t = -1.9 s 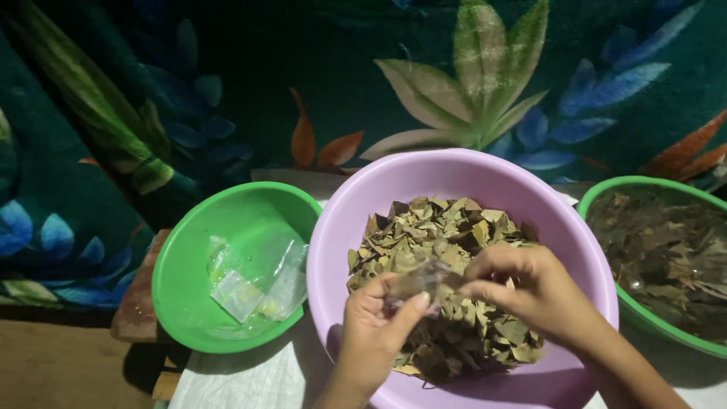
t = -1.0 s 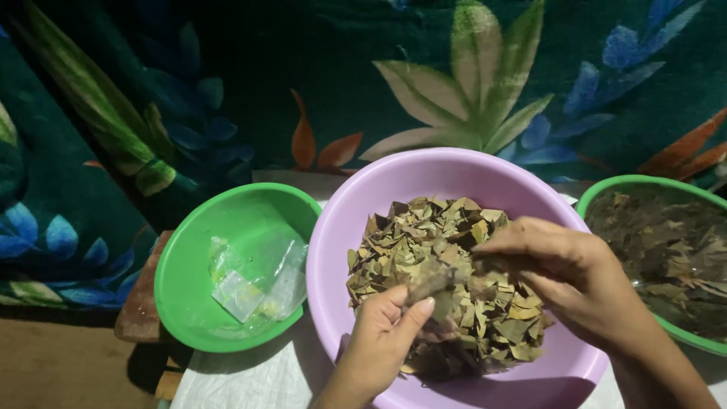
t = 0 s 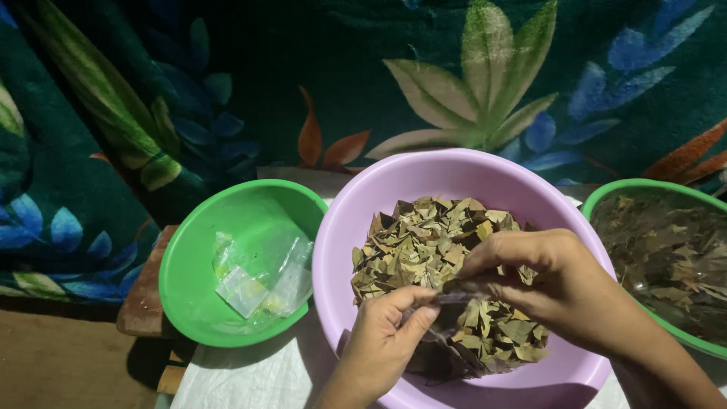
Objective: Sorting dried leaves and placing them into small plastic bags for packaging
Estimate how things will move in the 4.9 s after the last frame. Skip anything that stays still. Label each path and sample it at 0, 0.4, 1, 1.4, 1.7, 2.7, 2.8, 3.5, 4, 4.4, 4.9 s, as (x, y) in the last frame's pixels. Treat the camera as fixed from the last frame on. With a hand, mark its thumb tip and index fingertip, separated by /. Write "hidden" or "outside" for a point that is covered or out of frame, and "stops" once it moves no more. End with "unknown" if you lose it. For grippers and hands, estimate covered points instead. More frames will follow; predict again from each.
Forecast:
small clear plastic bag of leaves: (448, 302) (437, 307) (431, 316) (418, 321) (416, 326) (419, 308) (421, 309) (436, 324) (427, 299) (425, 285) (422, 273)
dried leaf piece: (452, 285) (452, 278) (435, 302) (425, 303) (422, 310) hidden hidden hidden hidden hidden hidden
left hand: (440, 309)/(454, 300) (430, 312)/(425, 321) (436, 308)/(441, 313) (448, 329)/(422, 257) (462, 362)/(392, 251) (426, 321)/(417, 302) (432, 318)/(424, 298) (449, 319)/(470, 284) (416, 308)/(431, 294) (439, 302)/(431, 270) (400, 276)/(404, 255)
right hand: (477, 288)/(459, 282) (454, 277)/(456, 272) (444, 303)/(438, 296) (441, 297)/(442, 298) (441, 301)/(440, 299) (451, 309)/(428, 304) (437, 319)/(413, 311) (457, 314)/(452, 312) (439, 289)/(427, 258) (444, 261)/(442, 259) (460, 263)/(446, 259)

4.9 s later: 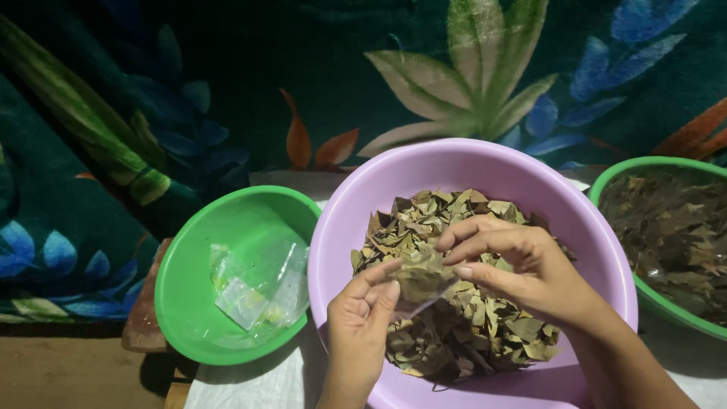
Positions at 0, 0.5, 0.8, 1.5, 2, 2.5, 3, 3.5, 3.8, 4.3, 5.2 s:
small clear plastic bag of leaves: (420, 282) (424, 291) (415, 309) (426, 297) (431, 314) (435, 304) (475, 280) (699, 182) (669, 189) (651, 195) (679, 199)
left hand: (398, 285)/(402, 262) (429, 309)/(421, 266) (436, 319)/(431, 261) (418, 297)/(420, 278) (430, 310)/(430, 305) (438, 310)/(437, 306) (450, 326)/(440, 298) (403, 342)/(390, 316) (408, 345)/(395, 320) stops
right hand: (459, 271)/(444, 267) (447, 286)/(437, 288) (434, 316)/(411, 316) (445, 285)/(450, 293) (436, 300)/(431, 302) (445, 315)/(427, 259) (494, 283)/(475, 272) (709, 165)/(688, 157) (670, 167)/(651, 169) (648, 171)/(634, 172) (683, 175)/(673, 180)

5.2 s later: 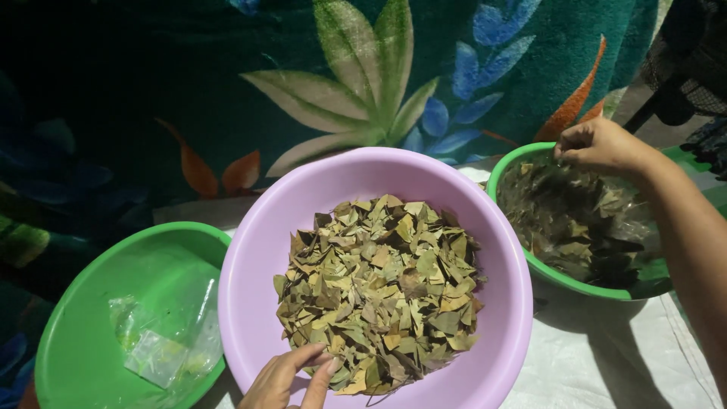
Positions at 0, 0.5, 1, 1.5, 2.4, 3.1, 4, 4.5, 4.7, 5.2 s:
small clear plastic bag of leaves: (565, 178) (549, 162) (538, 175) (554, 175) (524, 175) (520, 171) hidden hidden hidden hidden
purple basin of dried leaves: (375, 289) (375, 289) (375, 289) (375, 289) (375, 289) (375, 289) (377, 305) (396, 312) (396, 335) (373, 341)
left hand: (334, 363)/(325, 341) (335, 367)/(324, 343) (335, 367)/(324, 344) (335, 368)/(326, 344) (334, 360)/(323, 347) (338, 365)/(327, 350) (285, 371)/(267, 348) outside/(354, 403) outside/(354, 395) (348, 348)/(339, 313)
right hand: (564, 157)/(558, 162) (555, 138)/(548, 143) (538, 150)/(533, 155) (564, 161)/(550, 158) (533, 171)/(512, 157) (515, 174)/(512, 150) (389, 277)/(383, 276) (420, 393)/(419, 400) (396, 349)/(388, 364) (361, 295)/(363, 301)

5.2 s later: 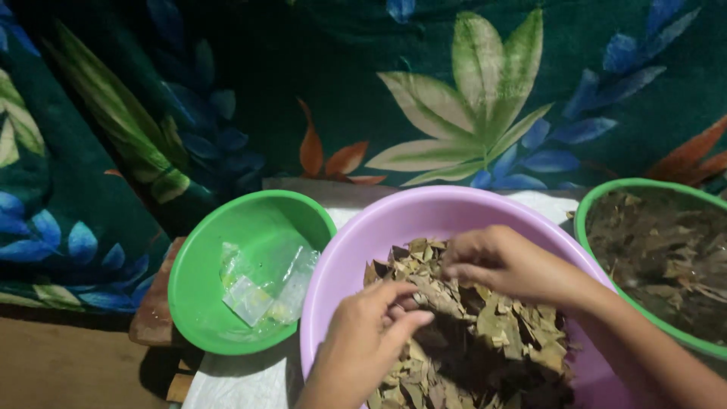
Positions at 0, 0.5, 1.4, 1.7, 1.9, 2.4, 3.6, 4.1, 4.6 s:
small clear plastic bag: hidden hidden hidden (291, 266) (295, 273) (258, 228) (415, 320) (422, 319) (415, 314)
left hand: (430, 316)/(423, 287) (439, 326)/(436, 320) (289, 259)/(282, 258) (301, 254)/(286, 265) (296, 264)/(292, 261) (256, 221)/(262, 211) (424, 317)/(406, 275) (425, 316)/(405, 264) (407, 315)/(406, 309)
right hand: (444, 276)/(444, 283) (439, 325)/(442, 329) (492, 356)/(488, 366) (492, 369)/(499, 375) (483, 368)/(493, 382) (497, 361)/(480, 377) (447, 296)/(445, 294) (424, 313)/(419, 307) (433, 316)/(439, 306)

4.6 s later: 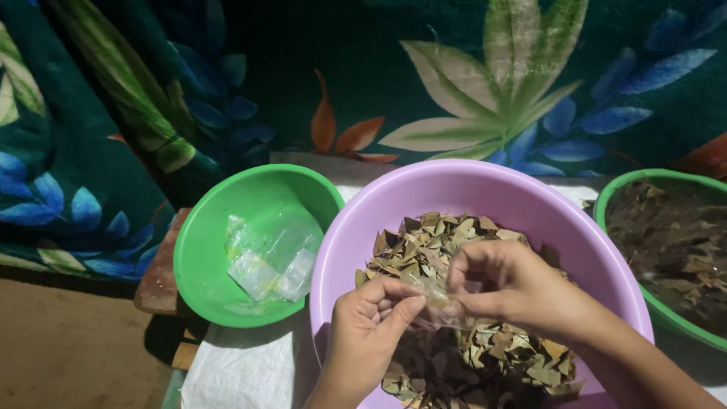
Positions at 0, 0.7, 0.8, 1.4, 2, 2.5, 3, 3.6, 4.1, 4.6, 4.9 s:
small clear plastic bag: (432, 302) (438, 316) (422, 311) (416, 288) (421, 305) (427, 309) (432, 326) (415, 327) (405, 333) (375, 303) (372, 296)
dried brown leaf piece: hidden hidden hidden (483, 246) (472, 289) (463, 287) (439, 319) hidden hidden hidden hidden
left hand: (424, 303)/(423, 297) (423, 312)/(417, 300) (403, 306)/(401, 297) (413, 317)/(395, 261) (429, 325)/(424, 307) (428, 327)/(423, 304) (445, 336)/(442, 313) (445, 342)/(420, 274) (433, 344)/(435, 310) (379, 304)/(381, 290) (377, 303)/(350, 247)
right hand: (450, 305)/(457, 296) (443, 291)/(441, 291) (459, 287)/(448, 281) (495, 261)/(497, 254) (480, 295)/(489, 294) (478, 292)/(486, 289) (448, 321)/(450, 322) (451, 317)/(442, 309) (437, 321)/(444, 321) (443, 260)/(427, 251) (437, 337)/(419, 338)

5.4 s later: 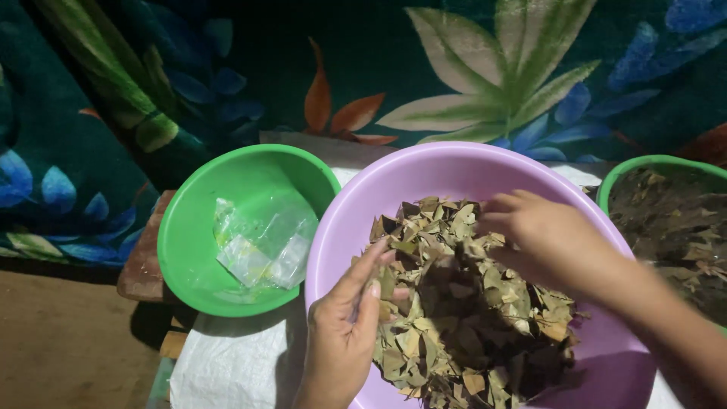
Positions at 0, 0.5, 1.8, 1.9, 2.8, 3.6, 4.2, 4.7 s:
small clear plastic bag: (379, 284) (365, 293) (441, 344) (444, 346) (458, 346) (450, 340) (441, 342) (451, 344)
dried green leaf pieces: hidden (419, 291) (539, 334) (515, 337) (507, 356) (518, 299) (476, 311) (500, 294)
left hand: (376, 295)/(378, 243) (360, 300)/(368, 256) (466, 345)/(463, 330) (461, 345)/(463, 330) (463, 338)/(458, 328) (455, 342)/(414, 264) (466, 350)/(408, 257) (475, 363)/(429, 265)
right hand: (495, 256)/(477, 237) (420, 286)/(407, 272) (570, 340)/(556, 335) (550, 350)/(529, 338) (513, 377)/(515, 339) (547, 317)/(542, 298) (504, 320)/(500, 303) (535, 313)/(511, 299)

